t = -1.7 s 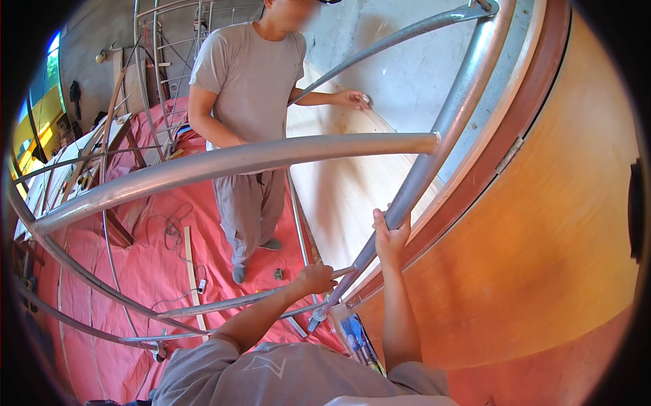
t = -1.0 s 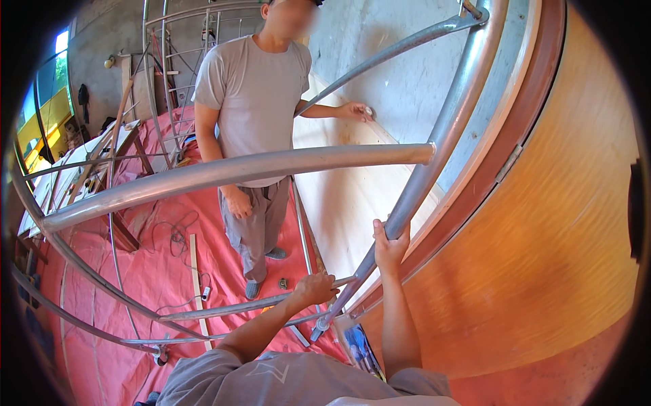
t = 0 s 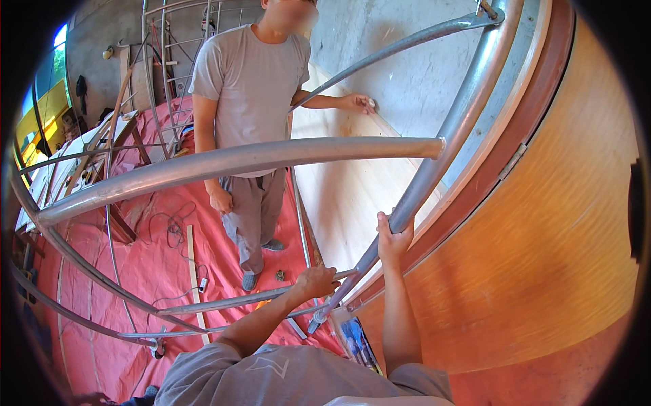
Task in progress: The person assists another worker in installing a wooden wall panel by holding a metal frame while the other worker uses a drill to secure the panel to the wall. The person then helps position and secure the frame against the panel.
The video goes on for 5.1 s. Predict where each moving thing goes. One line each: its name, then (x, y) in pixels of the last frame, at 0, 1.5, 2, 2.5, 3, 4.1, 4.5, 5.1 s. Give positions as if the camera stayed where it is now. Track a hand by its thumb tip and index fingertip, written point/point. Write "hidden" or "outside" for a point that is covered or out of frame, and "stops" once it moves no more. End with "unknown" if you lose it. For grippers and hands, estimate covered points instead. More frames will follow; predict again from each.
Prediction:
metal scaffold frame: (244, 157) (245, 162) (249, 159) (249, 151) (259, 138) (289, 133) (312, 134) (329, 148)
left hand: (338, 284)/(330, 276) (338, 285)/(329, 277) (339, 285)/(330, 276) (338, 284)/(330, 274) (344, 286)/(333, 275) (331, 255)/(330, 251) (415, 190)/(419, 188) (439, 191)/(444, 186)
right hand: (379, 214)/(393, 211) (379, 215)/(393, 213) (380, 214)/(394, 212) (379, 214)/(394, 211) (395, 240)/(403, 228) (386, 179)/(403, 175) (384, 184)/(405, 180) (386, 187)/(407, 183)

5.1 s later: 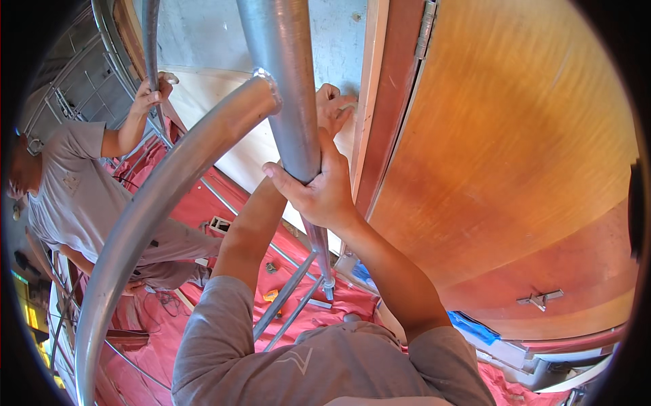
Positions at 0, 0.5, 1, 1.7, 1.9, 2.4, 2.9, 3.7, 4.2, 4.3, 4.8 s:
metal scaffold frame: (168, 188) (168, 189) (164, 192) (174, 245) (179, 253) (178, 263) (166, 224) (172, 267) (162, 268) (160, 267) (152, 261)
left hand: (351, 110)/(354, 100) (352, 111)/(355, 100) (351, 113)/(354, 102) (346, 110)/(348, 100) (337, 105)/(331, 97) (319, 110)/(319, 101) (305, 101)/(296, 96) (341, 110)/(346, 100) (339, 113)/(345, 102) (342, 113)/(348, 101) (354, 118)/(360, 106)
right hand: (266, 171)/(292, 143) (267, 167)/(295, 138) (267, 167)/(296, 140) (278, 166)/(296, 134) (280, 167)/(296, 138) (280, 169)/(298, 136) (272, 169)/(294, 145) (287, 158)/(300, 134) (286, 153)/(299, 133) (288, 153)/(300, 130) (286, 157)/(306, 123)

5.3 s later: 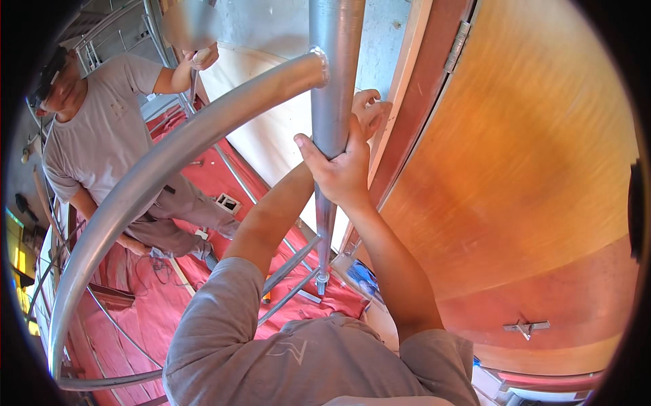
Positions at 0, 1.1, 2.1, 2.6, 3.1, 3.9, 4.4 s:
metal scaffold frame: (168, 157) (150, 203) (122, 187) (117, 192) (123, 196) (173, 163) (188, 162)
left hand: (378, 116)/(388, 105) (355, 107)/(352, 95) (268, 289)/(257, 289) (276, 292)/(263, 286) (275, 290)/(264, 288) (270, 292)/(260, 291) (275, 285)/(266, 286)
right hand: (298, 139)/(325, 124) (293, 153)/(317, 124) (295, 148)/(307, 140) (298, 145)/(309, 139) (304, 145)/(314, 143) (397, 58)/(393, 47) (392, 105)/(393, 109)

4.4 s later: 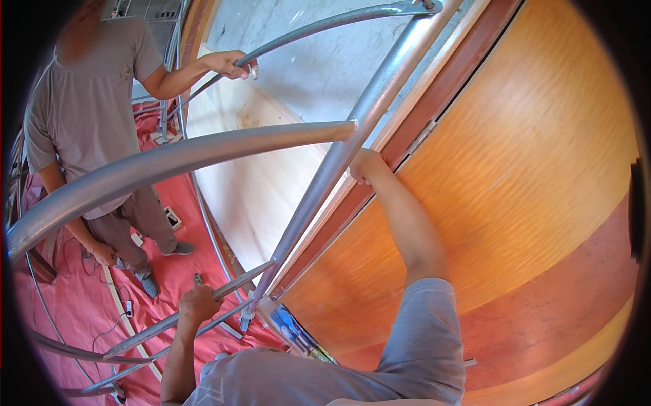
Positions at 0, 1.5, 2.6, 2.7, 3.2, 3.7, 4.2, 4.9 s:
metal scaffold frame: (178, 157) (182, 160) (170, 134) (171, 132) (169, 132) (169, 130) (171, 128) (176, 125)
right hand: (360, 171)/(359, 174) (399, 113)/(400, 110) (387, 143)/(382, 131) (381, 150)/(378, 134) (374, 160)/(367, 152) (373, 162)/(366, 155) (370, 162)/(365, 155) (346, 172)/(352, 165)

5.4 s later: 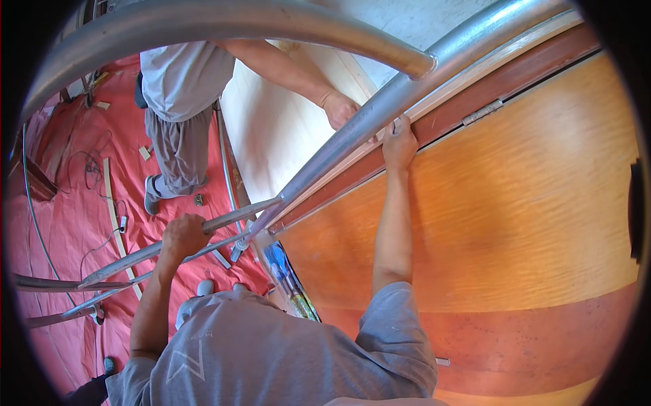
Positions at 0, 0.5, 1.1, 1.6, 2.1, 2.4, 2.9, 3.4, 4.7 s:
metal scaffold frame: (224, 20) (223, 19) (226, 14) (365, 22) (215, 14) (204, 14) (167, 21) (173, 38) (211, 43)
right hand: (390, 119)/(398, 115) (390, 119)/(399, 114) (391, 118)/(401, 110) (330, 165)/(343, 143) (355, 122)/(359, 109) (347, 132)/(348, 118) (327, 151)/(331, 137) (353, 115)/(359, 99) (387, 116)/(395, 110)

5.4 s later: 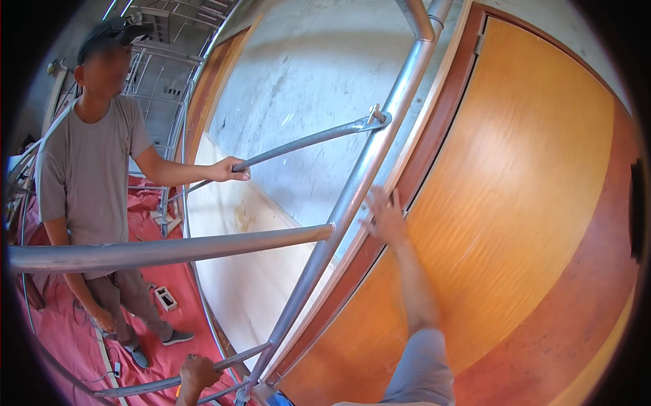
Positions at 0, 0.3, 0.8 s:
right hand: (366, 216)/(370, 189) (431, 58)/(463, 27) (447, 69)/(480, 38)

